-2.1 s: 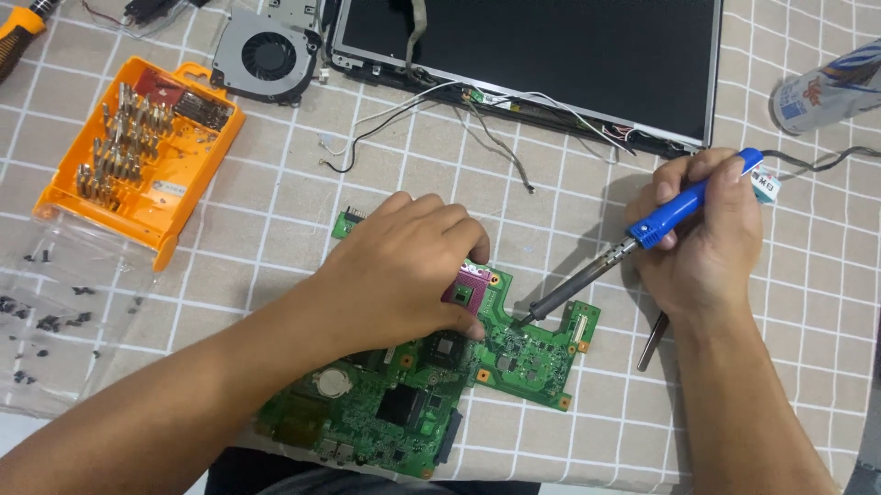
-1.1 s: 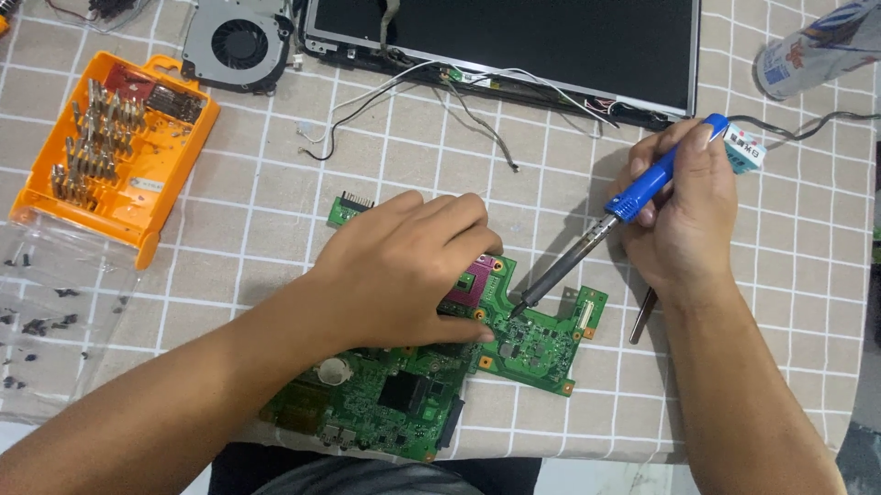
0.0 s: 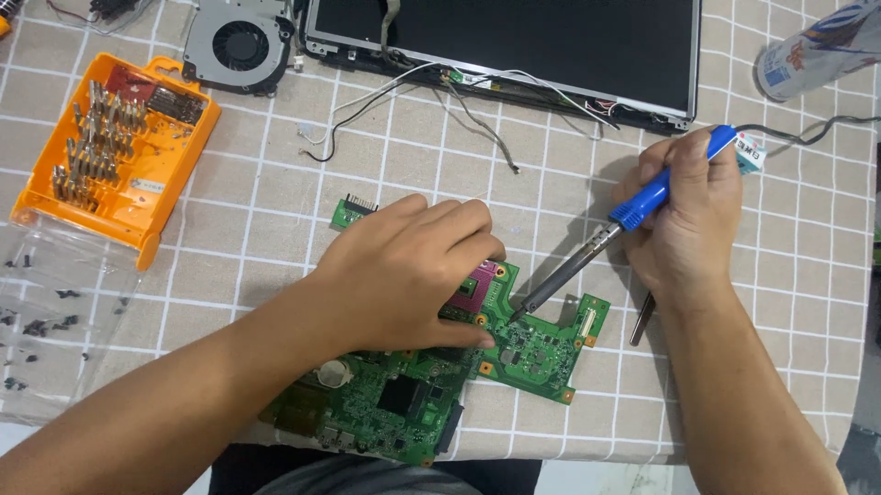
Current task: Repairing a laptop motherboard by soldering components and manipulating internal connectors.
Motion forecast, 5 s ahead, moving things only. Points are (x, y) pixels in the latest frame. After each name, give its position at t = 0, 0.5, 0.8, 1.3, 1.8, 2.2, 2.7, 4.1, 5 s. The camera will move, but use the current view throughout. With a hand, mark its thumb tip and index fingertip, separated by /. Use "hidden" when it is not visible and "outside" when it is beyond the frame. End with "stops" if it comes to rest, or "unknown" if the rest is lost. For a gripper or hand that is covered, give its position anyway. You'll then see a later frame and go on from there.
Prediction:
right hand: (697, 130)/(678, 156) (680, 135)/(676, 161) (703, 140)/(681, 159) (680, 138)/(676, 159) (710, 152)/(693, 156) (685, 144)/(689, 151) (689, 141)/(685, 153) (686, 153)/(689, 149) (712, 149)/(698, 154)

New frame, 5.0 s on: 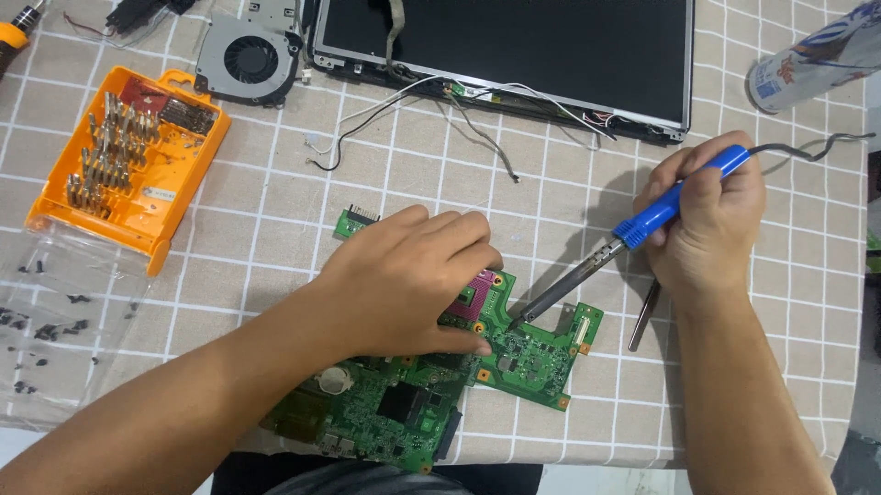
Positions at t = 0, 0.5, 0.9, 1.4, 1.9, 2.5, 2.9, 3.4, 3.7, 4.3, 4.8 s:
right hand: (705, 161)/(692, 165) (703, 153)/(698, 163) (710, 145)/(699, 164) (711, 149)/(700, 162) (705, 149)/(695, 161) (703, 143)/(699, 162) (687, 144)/(699, 161) (674, 142)/(688, 164) (675, 143)/(688, 164) (681, 140)/(682, 161) (666, 145)/(679, 168)

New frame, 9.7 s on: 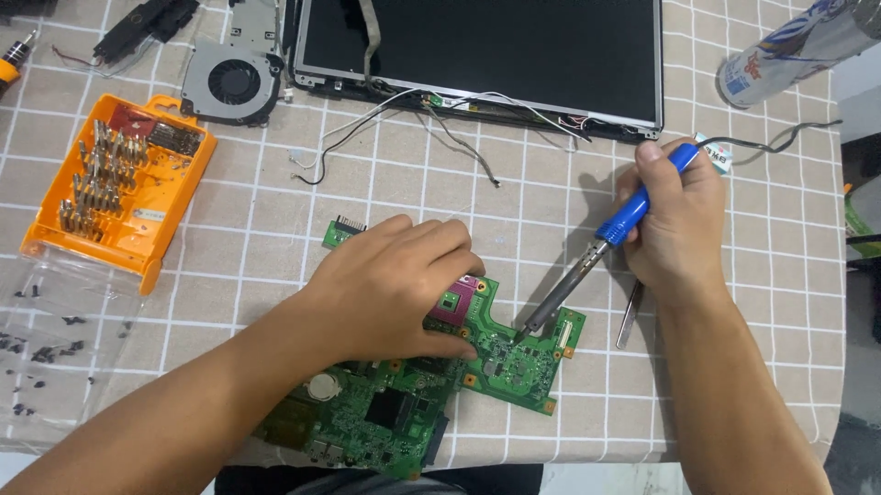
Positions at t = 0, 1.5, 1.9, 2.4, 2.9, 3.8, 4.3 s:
blue-handled soldering iron: (610, 235) (606, 236) (605, 237) (606, 236) (605, 237) (657, 212) (767, 192)
green laptop motherboard: (406, 360) (406, 360) (404, 360) (406, 360) (404, 361) (401, 357) (404, 316)
left hand: (467, 359)/(467, 276) (467, 361)/(469, 276) (466, 358)/(468, 277) (464, 362)/(466, 277) (467, 361)/(469, 276) (466, 356)/(471, 263) (460, 278)/(449, 225)
right hand: (645, 143)/(650, 161) (642, 143)/(651, 164) (638, 143)/(649, 163) (639, 143)/(648, 164) (636, 146)/(649, 165) (727, 123)/(697, 157) outside/(846, 142)

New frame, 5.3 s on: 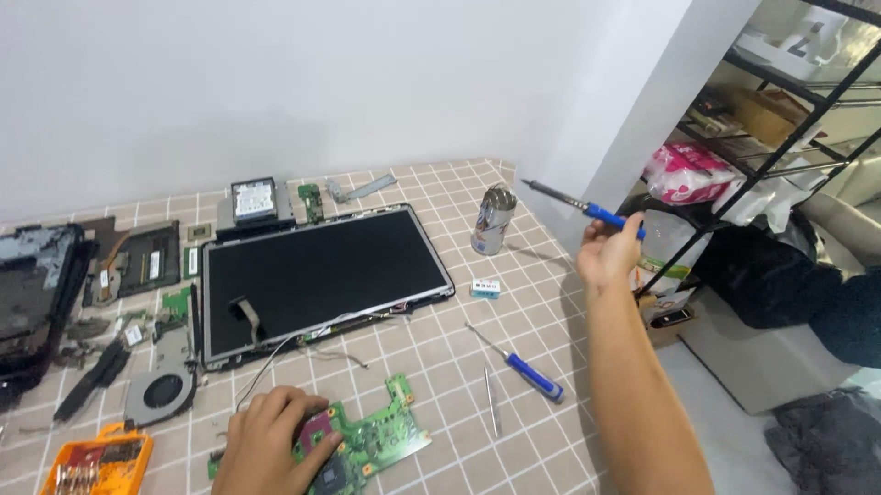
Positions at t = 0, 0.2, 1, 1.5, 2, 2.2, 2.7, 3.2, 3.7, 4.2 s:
blue-handled soldering iron: (588, 209) (582, 221) (588, 234) (586, 230) (585, 228) (584, 225) (559, 210) (552, 207) (552, 212) (545, 204)
green laptop motherboard: (319, 470) (354, 436) (468, 347) stops
left hand: (340, 433)/(329, 408) (338, 420)/(332, 399) (520, 202)/(501, 162) (517, 206)/(510, 178) (515, 203)/(519, 168) (515, 204)/(522, 165) (517, 210)/(531, 175) (507, 208)/(522, 176) (510, 208)/(525, 178) (505, 207)/(518, 175)
right hand: (640, 213)/(623, 219) (629, 227)/(610, 231) (632, 242)/(617, 248) (635, 236)/(620, 243) (637, 232)/(621, 239) (637, 230)/(623, 237) (614, 214)/(605, 212) (602, 213)/(595, 212) (608, 212)/(595, 224) (592, 210)/(594, 200)

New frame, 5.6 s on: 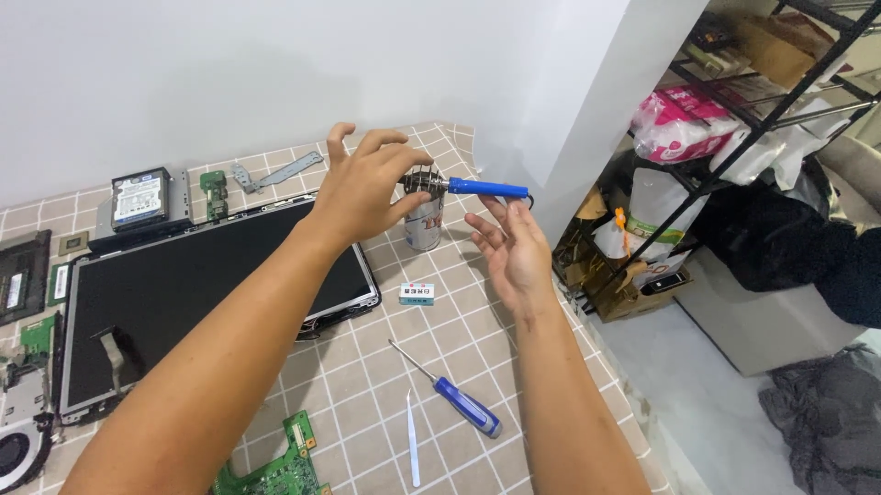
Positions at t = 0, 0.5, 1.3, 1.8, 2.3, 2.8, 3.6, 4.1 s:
green laptop motherboard: (277, 469) (277, 469) (277, 469) outside outside outside outside outside
metal tweezers: (413, 439) (413, 439) (413, 439) (413, 439) (408, 426) (344, 413) (275, 423) (271, 421)
left hand: (424, 196)/(427, 163) (430, 198)/(432, 165) (225, 332)/(223, 332) outside/(135, 478) outside/(185, 484) outside/(211, 482) outside/(209, 487) outside/(210, 485)
right hand: (514, 208)/(501, 190) (508, 207)/(496, 190) (409, 308)/(419, 285) (397, 328)/(392, 297) (379, 464)/(401, 443) (322, 450)/(328, 433) (225, 458)/(227, 449) (222, 454)/(220, 443)

